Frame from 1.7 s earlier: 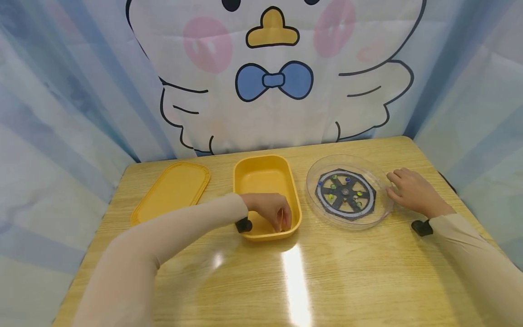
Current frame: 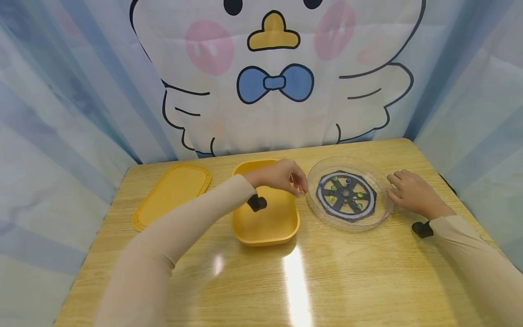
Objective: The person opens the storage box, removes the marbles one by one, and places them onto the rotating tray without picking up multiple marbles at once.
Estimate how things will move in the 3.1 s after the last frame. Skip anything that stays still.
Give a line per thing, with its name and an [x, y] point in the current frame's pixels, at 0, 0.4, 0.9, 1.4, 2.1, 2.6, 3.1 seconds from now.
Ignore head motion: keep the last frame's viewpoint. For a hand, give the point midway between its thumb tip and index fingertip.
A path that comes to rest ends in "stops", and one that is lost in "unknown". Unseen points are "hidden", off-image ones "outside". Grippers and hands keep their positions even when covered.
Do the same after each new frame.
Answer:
small red marble: [303, 193] [336, 176] [353, 181] hidden hidden [345, 195] [345, 195]
left hand: [305, 194] [336, 178] [353, 181] [345, 190] [344, 191] [349, 175] [305, 159]

